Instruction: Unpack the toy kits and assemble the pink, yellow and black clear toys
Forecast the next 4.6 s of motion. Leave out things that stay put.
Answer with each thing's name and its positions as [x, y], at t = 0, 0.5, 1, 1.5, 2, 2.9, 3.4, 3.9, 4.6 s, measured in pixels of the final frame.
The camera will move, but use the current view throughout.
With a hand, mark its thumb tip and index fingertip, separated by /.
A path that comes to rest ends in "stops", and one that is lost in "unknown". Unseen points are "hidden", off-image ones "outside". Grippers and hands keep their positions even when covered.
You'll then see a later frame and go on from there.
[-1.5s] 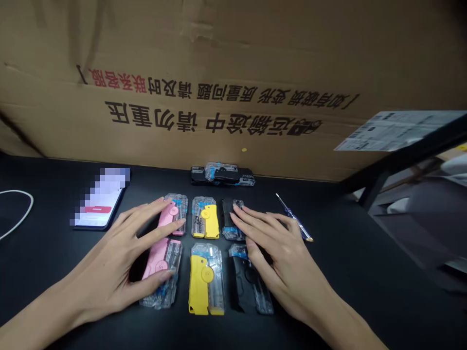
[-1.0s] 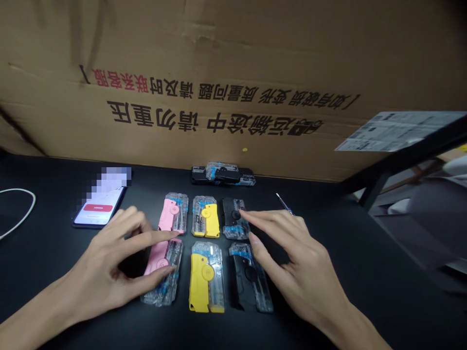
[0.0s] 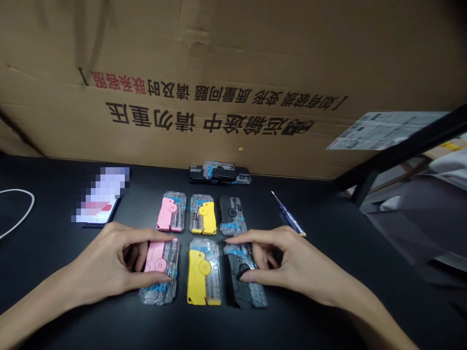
left hand: [167, 273]/[176, 238] [168, 273]/[176, 238] [165, 269]/[174, 236] [167, 266]/[175, 234] [168, 270]/[177, 237] [169, 271]/[176, 237] [168, 270]/[176, 237] [168, 270]/[178, 236] [160, 250]/[167, 219]
right hand: [237, 276]/[224, 245] [237, 273]/[226, 241] [235, 274]/[229, 247] [237, 261]/[225, 252] [227, 298]/[202, 272] [226, 295]/[202, 273] [226, 296]/[202, 274] [233, 292]/[208, 272] [249, 234]/[235, 223]

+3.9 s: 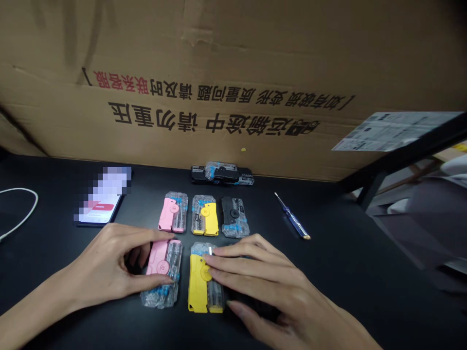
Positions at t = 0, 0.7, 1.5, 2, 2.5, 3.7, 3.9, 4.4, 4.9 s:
left hand: [169, 271]/[179, 236] [161, 250]/[168, 219] [152, 229]/[155, 215] [163, 274]/[177, 254] [164, 278]/[178, 259] [165, 288]/[179, 250] [165, 293]/[179, 249] [166, 294]/[182, 240] [164, 298]/[182, 239]
right hand: [236, 295]/[210, 274] [252, 236]/[238, 224] [237, 282]/[227, 244] [237, 282]/[228, 244] [238, 280]/[229, 242] stops

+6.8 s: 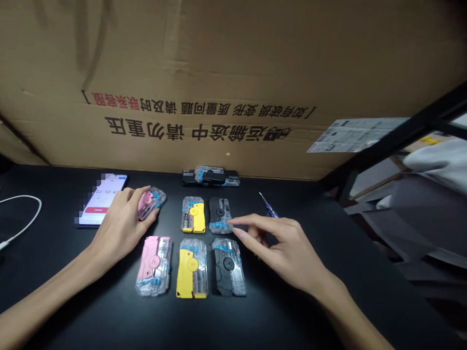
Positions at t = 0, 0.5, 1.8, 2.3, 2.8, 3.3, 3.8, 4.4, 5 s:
pink and clear folding toy gun: [150, 202] [145, 196] [139, 205] [158, 212] [163, 216] [155, 208] stops
left hand: [158, 207]/[151, 189] [153, 203]/[141, 178] [156, 219]/[147, 190] [173, 229]/[161, 207] [169, 233]/[164, 212] [163, 219]/[157, 203] [161, 214]/[159, 201] stops
right hand: [236, 228]/[227, 226] [242, 223]/[232, 223] [224, 228]/[212, 220] [161, 242]/[160, 216] [178, 233]/[177, 222] [234, 155]/[233, 157] [230, 153]/[230, 157] [230, 155]/[229, 158] [228, 149]/[234, 153]

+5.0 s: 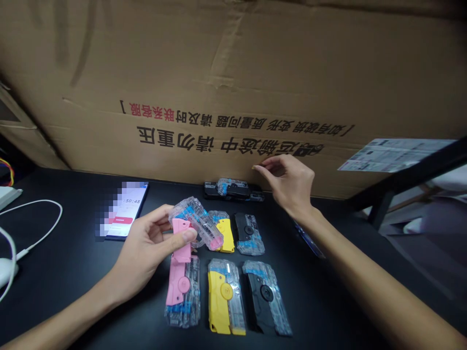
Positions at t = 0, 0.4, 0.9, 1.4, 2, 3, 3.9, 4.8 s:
pink and clear folding toy gun: [191, 225] [191, 225] [190, 225] [186, 222] [196, 228] [201, 239] [209, 244] [211, 248]
left hand: [202, 234]/[196, 221] [201, 235]/[196, 221] [203, 235]/[195, 221] [194, 219]/[190, 213] [195, 225]/[196, 210] [209, 248]/[201, 237] [207, 266]/[197, 256] [205, 269]/[199, 258]
right hand: [256, 163]/[261, 167] [259, 164]/[264, 169] [258, 164]/[264, 171] [259, 185]/[261, 187] [215, 239]/[213, 217] [238, 239]/[246, 222] [217, 260]/[216, 260] [218, 260]/[217, 273]

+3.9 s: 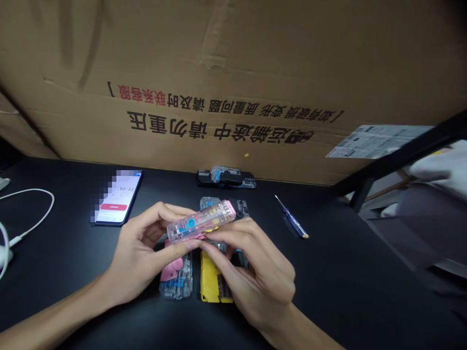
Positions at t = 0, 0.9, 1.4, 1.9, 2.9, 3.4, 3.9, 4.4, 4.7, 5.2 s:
pink and clear folding toy gun: [200, 224] [202, 227] [202, 227] [202, 237] [202, 248] [197, 237] [195, 224] [193, 221] [192, 219] [191, 218]
left hand: [197, 243]/[188, 233] [197, 246]/[191, 236] [196, 244]/[192, 236] [192, 249]/[195, 235] [188, 258]/[195, 240] [195, 250]/[189, 240] [195, 239]/[185, 236] [193, 238]/[185, 232] [191, 236]/[183, 231] [189, 233]/[181, 228]
right hand: [208, 238]/[206, 237] [209, 238]/[206, 248] [209, 238]/[206, 245] [215, 241]/[205, 252] [216, 248]/[205, 259] [209, 242]/[204, 246] [206, 245]/[206, 250] [204, 248]/[204, 253] [205, 247]/[205, 252] [208, 252]/[206, 256]

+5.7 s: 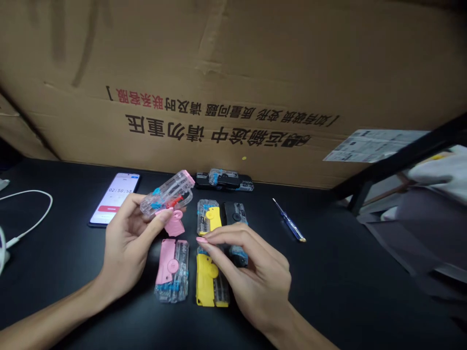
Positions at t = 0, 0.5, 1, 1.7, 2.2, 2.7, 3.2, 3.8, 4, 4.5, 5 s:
pink and clear folding toy gun: [169, 199] [155, 190] [153, 189] [157, 190] [159, 193] [170, 198] [175, 200] [163, 191] [162, 192] stops
small round pink cap: [201, 240] [183, 215] stops
left hand: [171, 208]/[161, 206] [161, 194]/[150, 193] [158, 194]/[149, 193] [159, 193]/[153, 190] [162, 194]/[155, 183] [168, 197]/[168, 186] [173, 202]/[171, 191] [159, 188]/[159, 183] [159, 189]/[157, 184] [163, 193]/[159, 187] [162, 193]/[159, 186]
right hand: [205, 239]/[206, 244] [183, 215]/[184, 219] [176, 213]/[177, 218] [182, 211]/[183, 218] [183, 204]/[182, 209] [177, 206]/[171, 206] [177, 215]/[172, 211] [190, 200]/[186, 204] [186, 200]/[188, 206] [180, 208]/[182, 212] [181, 205]/[183, 207]

